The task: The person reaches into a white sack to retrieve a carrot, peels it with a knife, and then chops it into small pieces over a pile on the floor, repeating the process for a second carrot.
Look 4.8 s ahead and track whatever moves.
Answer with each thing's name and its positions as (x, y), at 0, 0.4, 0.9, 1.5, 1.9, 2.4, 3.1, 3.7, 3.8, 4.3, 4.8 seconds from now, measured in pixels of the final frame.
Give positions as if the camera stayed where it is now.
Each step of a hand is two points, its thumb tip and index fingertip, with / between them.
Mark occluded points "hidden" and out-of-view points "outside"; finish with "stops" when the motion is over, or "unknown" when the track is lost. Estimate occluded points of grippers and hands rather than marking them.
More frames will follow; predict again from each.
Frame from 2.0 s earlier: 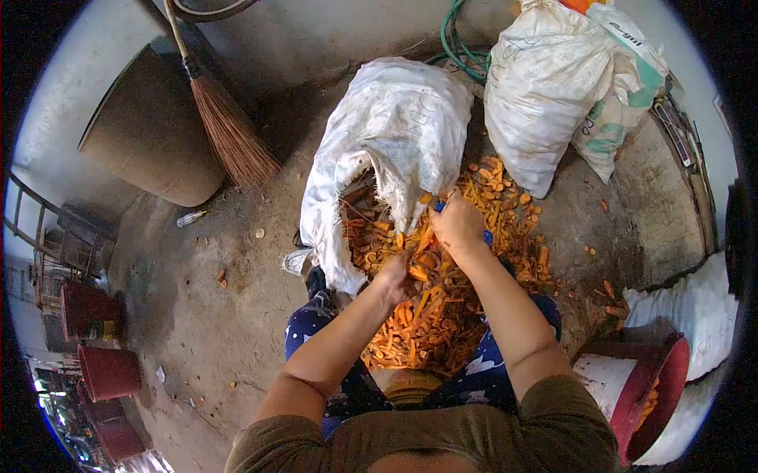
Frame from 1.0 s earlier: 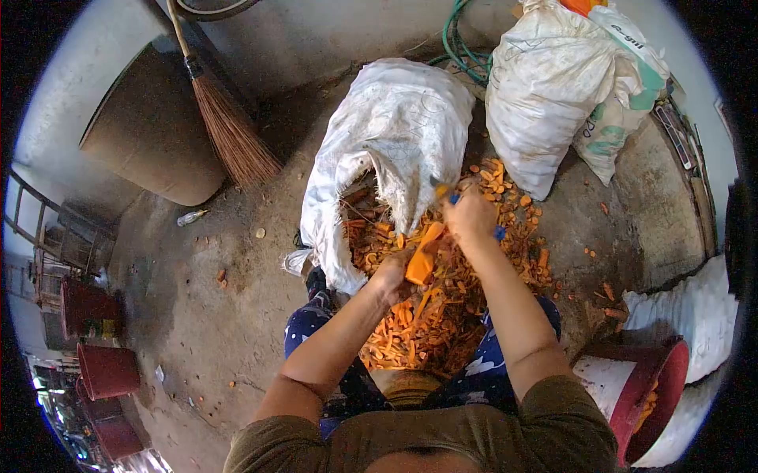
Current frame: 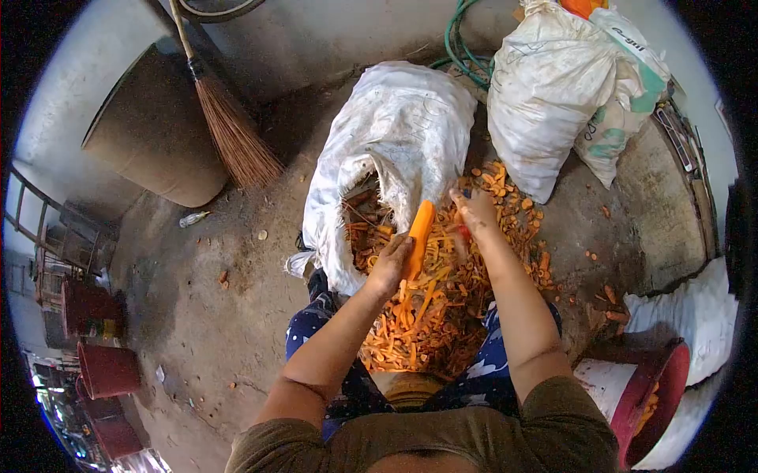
carrot: (418, 239) (434, 232) (677, 370) hidden hidden hidden hidden hidden hidden hidden hidden
carrot: hidden hidden hidden hidden hidden hidden hidden (364, 203) (359, 201) (391, 241) (400, 240)
blue-handled knife: (467, 194) (470, 253) (534, 280) (589, 304) (489, 254) (491, 226) (472, 199) (476, 222) (486, 241) (417, 249) (425, 230)
orange peeler: (463, 231) (478, 238) (554, 267) (619, 294) (503, 230) (507, 209) (487, 185) (489, 241) (487, 251) (431, 287) (437, 258)
left hand: (405, 236)/(413, 236) (403, 279)/(393, 238) (397, 299)/(382, 293) (425, 217)/(431, 213) (385, 230)/(384, 227) (366, 204)/(360, 199) (360, 199)/(353, 199) (368, 201)/(369, 199) (372, 199)/(367, 196) (400, 255)/(390, 234) (402, 253)/(396, 232)
right hand: (449, 196)/(460, 204) (457, 206)/(453, 209) (681, 377)/(687, 370) (622, 272)/(612, 259) (496, 207)/(482, 207) (514, 202)/(496, 192) (475, 177)/(468, 180) (463, 206)/(460, 211) (460, 211)/(461, 219) (409, 260)/(427, 249) (428, 236)/(436, 237)

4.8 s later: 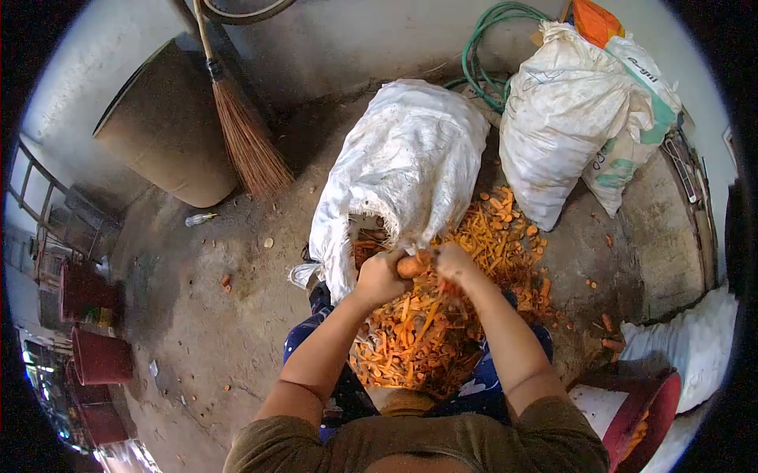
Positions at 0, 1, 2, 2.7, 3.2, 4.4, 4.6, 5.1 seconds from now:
carrot: (410, 267) (377, 243) (406, 256) (402, 240) (414, 260) (424, 279) stops
blue-handled knife: (434, 257) (421, 260) (445, 246) (433, 257) (449, 227) (443, 241) (448, 236) (449, 238)
orange peeler: (443, 285) (438, 295) (456, 273) (435, 294) (439, 263) (436, 280) (441, 274) (437, 273)
left hand: (412, 280)/(406, 260) (391, 235)/(388, 231) (410, 270)/(401, 245) (389, 239)/(397, 232) (404, 247)/(419, 249) (418, 266)/(436, 268) (421, 267)/(439, 270) (414, 267)/(432, 270)
right hand: (436, 263)/(444, 265) (409, 269)/(413, 248) (436, 256)/(443, 248) (407, 263)/(416, 249) (439, 229)/(456, 216) (435, 243)/(453, 225) (444, 237)/(463, 224) (440, 237)/(460, 226)

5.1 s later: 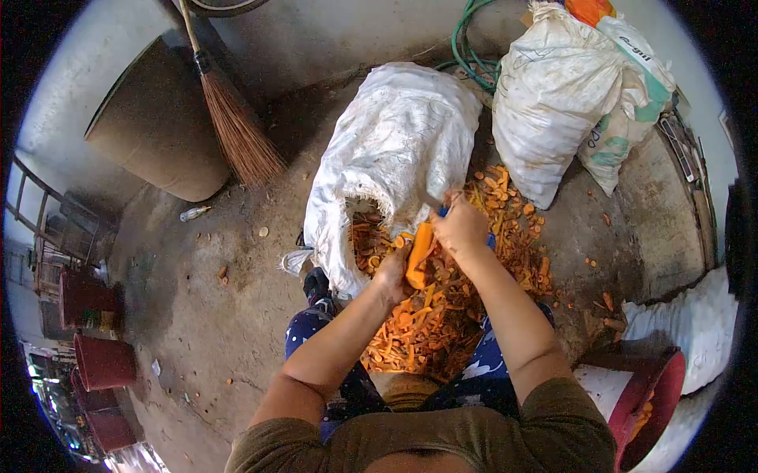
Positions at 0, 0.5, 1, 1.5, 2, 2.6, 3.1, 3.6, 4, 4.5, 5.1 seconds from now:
carrot: (419, 254) (428, 266) (420, 253) (431, 269) (425, 254) (419, 254) (423, 253) (422, 254) (426, 256) (418, 255) (428, 263)
blue-handled knife: (443, 210) (488, 193) (435, 215) (479, 194) (441, 210) (447, 209) (442, 216) (445, 213) (446, 211) (474, 195) (453, 207)
left hand: (409, 242)/(427, 245) (413, 249)/(429, 254) (410, 245)/(431, 247) (417, 251)/(436, 259) (416, 247)/(434, 251) (408, 244)/(425, 247) (415, 248)/(434, 249) (413, 243)/(431, 248) (418, 245)/(435, 249) (409, 243)/(427, 248) (422, 250)/(436, 256)
right hand: (434, 210)/(453, 199) (475, 195)/(497, 195) (427, 220)/(451, 203) (469, 196)/(489, 191) (437, 216)/(457, 199) (438, 212)/(457, 202) (436, 221)/(454, 206) (435, 216)/(454, 201) (437, 214)/(458, 205) (465, 196)/(484, 192) (445, 208)/(466, 202)

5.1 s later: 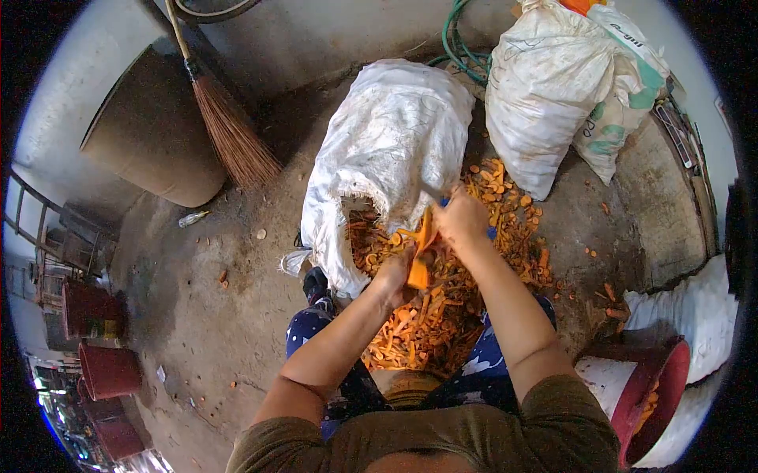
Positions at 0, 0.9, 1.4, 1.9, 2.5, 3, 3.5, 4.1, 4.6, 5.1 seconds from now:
blue-handled knife: (444, 201) (440, 204) (435, 205) (442, 201) (432, 207) (488, 184) (429, 211) (444, 198) (448, 197) (457, 189)
left hand: (413, 245)/(429, 251) (409, 244)/(426, 252) (401, 239)/(421, 242) (410, 244)/(427, 250) (402, 240)/(420, 244) (408, 246)/(424, 256) (409, 244)/(426, 247) (400, 241)/(419, 245) (408, 247)/(425, 256) (398, 241)/(417, 246)
right hand: (436, 202)/(457, 195) (433, 203)/(455, 198) (427, 208)/(444, 198) (436, 202)/(455, 198) (423, 208)/(443, 202) (477, 187)/(497, 186) (423, 214)/(439, 201) (437, 199)/(451, 189) (442, 199)/(463, 192) (448, 191)/(465, 186)

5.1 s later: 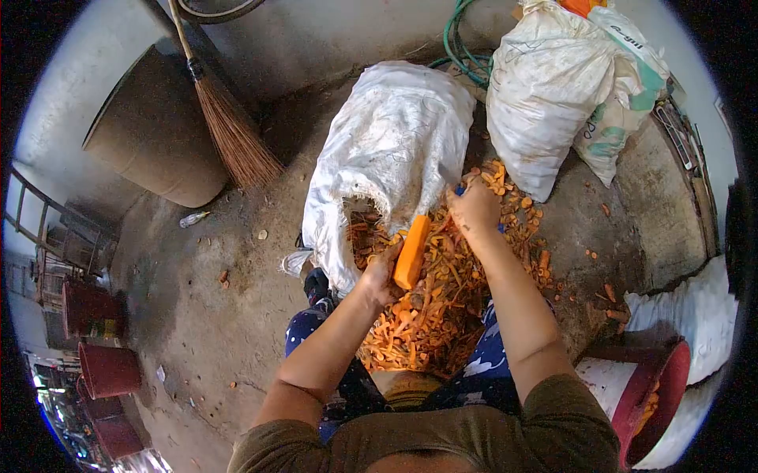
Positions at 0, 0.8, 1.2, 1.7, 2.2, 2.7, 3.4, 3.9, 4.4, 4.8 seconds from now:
carrot: (412, 252) (411, 254) (414, 251) (417, 251) (412, 252) (479, 331) hidden hidden hidden hidden
blue-handled knife: (458, 189) (471, 185) (430, 208) (434, 203) (486, 175) (511, 359) (632, 434) (591, 370) (497, 263) hidden
orange peeler: hidden hidden hidden hidden (473, 220) (537, 352) (654, 411) (618, 350) (484, 247) (501, 234)
left hand: (399, 240)/(418, 246) (402, 243)/(419, 249) (409, 239)/(427, 245) (410, 238)/(422, 243) (400, 243)/(412, 246) (457, 322)/(475, 311) (251, 338)/(268, 335) (314, 296)/(331, 296) (365, 225)/(356, 223) (380, 207)/(380, 198)
right hand: (449, 191)/(466, 186) (462, 187)/(478, 188) (420, 212)/(440, 201) (426, 207)/(446, 202) (472, 172)/(487, 179) (519, 313)/(502, 304) (668, 409)/(670, 401) (631, 322)/(623, 321) (474, 207)/(479, 210) (484, 195)/(490, 200)

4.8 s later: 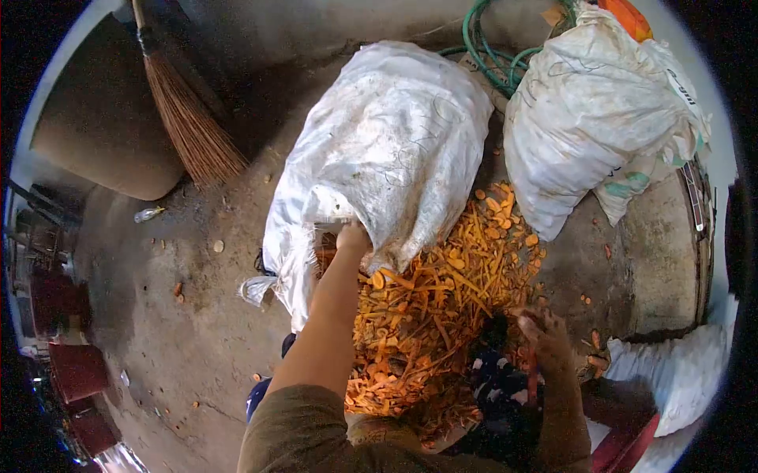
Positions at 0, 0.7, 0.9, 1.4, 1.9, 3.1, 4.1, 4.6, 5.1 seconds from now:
carrot: hidden hidden hidden (341, 269) (348, 303) (408, 400) (399, 394) (377, 397) (391, 398)
blue-handled knife: hidden hidden hidden hidden (483, 346) (442, 369) (431, 383) (438, 376) (430, 381)
orange peeler: (533, 375) (539, 359) (539, 363) (527, 380) (470, 387) (460, 407) (438, 427) (442, 421) (430, 422)
left hand: (361, 240)/(362, 227) (421, 191)/(417, 176) (426, 187)/(420, 173) (349, 285)/(340, 288) (344, 311)/(337, 296) (398, 428)/(419, 400) (398, 420)/(408, 407) (382, 416)/(398, 392) (396, 421)/(413, 396)
right hand: (525, 316)/(527, 311) (521, 307)/(520, 296) (522, 313)/(520, 301) (508, 329)/(508, 322) (464, 354)/(480, 344) (452, 380)/(443, 350) (426, 398)/(443, 373) (424, 388)/(446, 361) (427, 396)/(447, 373)

